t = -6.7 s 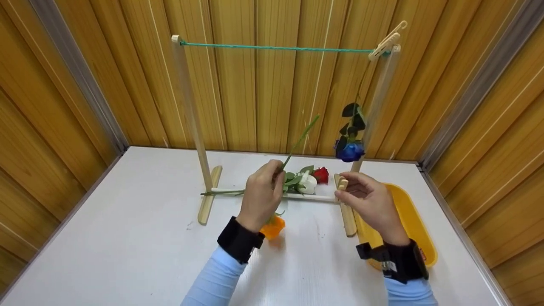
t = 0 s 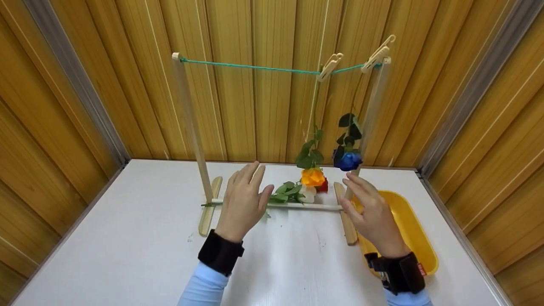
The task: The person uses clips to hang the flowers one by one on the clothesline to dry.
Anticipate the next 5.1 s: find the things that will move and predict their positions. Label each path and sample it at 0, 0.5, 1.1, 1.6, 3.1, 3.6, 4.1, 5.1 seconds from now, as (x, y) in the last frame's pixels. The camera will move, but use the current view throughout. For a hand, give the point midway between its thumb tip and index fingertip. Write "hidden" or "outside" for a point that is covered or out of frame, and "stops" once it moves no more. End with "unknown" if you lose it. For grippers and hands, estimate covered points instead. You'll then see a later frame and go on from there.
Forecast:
cream clothespin: hidden (404, 256) (404, 256) (404, 256) hidden hidden (360, 226) (342, 226)
left hand: (272, 178) (275, 206) (282, 216) (296, 222) (357, 248) (354, 246) (345, 235) (334, 239)
right hand: (346, 192) (341, 214) (337, 220) (351, 216) (393, 254) (390, 249) (362, 233) (341, 224)

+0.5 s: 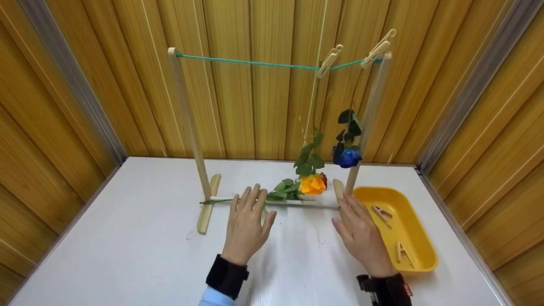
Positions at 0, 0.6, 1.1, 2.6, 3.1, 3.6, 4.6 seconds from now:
cream clothespin: (404, 253) (404, 253) (404, 253) hidden hidden (360, 223) (342, 223)
left hand: (274, 203) (281, 214) (295, 220) (357, 245) (353, 243) (344, 232) (334, 236)
right hand: (341, 212) (336, 217) (350, 213) (392, 251) (390, 245) (362, 230) (341, 221)

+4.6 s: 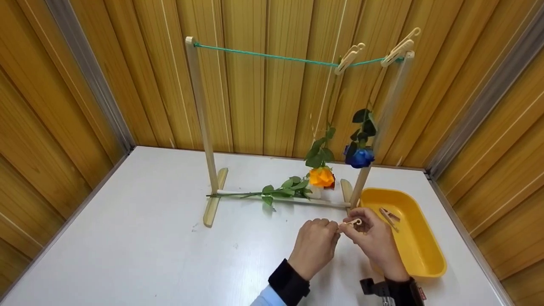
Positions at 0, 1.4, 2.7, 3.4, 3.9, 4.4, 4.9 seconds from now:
white rose: (275, 192) (277, 193) (284, 207) (295, 233) (297, 246) stops
left hand: (341, 236) (272, 202) (275, 204) (292, 235) (293, 248) (270, 240) (258, 241)

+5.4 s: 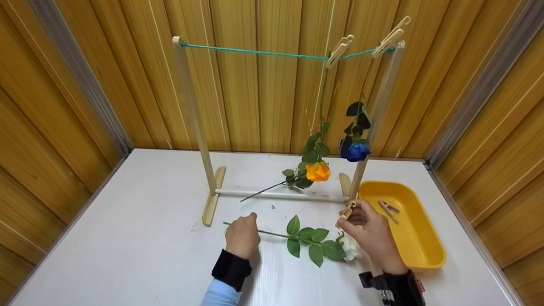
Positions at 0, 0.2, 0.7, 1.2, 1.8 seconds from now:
white rose: (295, 238) (294, 236) (287, 224) (284, 217) (281, 205)
cream clothespin: (347, 212) (346, 213) (345, 214) (344, 209) (337, 188)
left hand: (256, 232) (256, 228) (254, 205) (251, 193) (264, 173)
right hand: (345, 218) (344, 219) (344, 218) (342, 215) (337, 195)

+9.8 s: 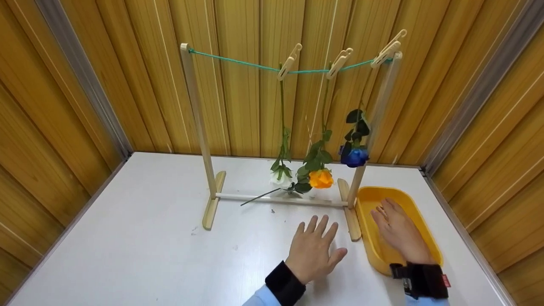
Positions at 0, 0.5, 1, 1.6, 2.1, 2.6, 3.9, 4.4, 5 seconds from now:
pinkish beige clothespin: (382, 210) (382, 210) (382, 211) (380, 211) (375, 194) (355, 202) (317, 224) (317, 217) (331, 211)
left hand: (346, 239) (361, 244) (367, 246) (357, 243) (337, 234) (312, 221) (316, 231) (317, 231) (298, 228)
right hand: (381, 208) (391, 207) (391, 220) (387, 216) (378, 200) (356, 207) (323, 222) (323, 219) (334, 216)

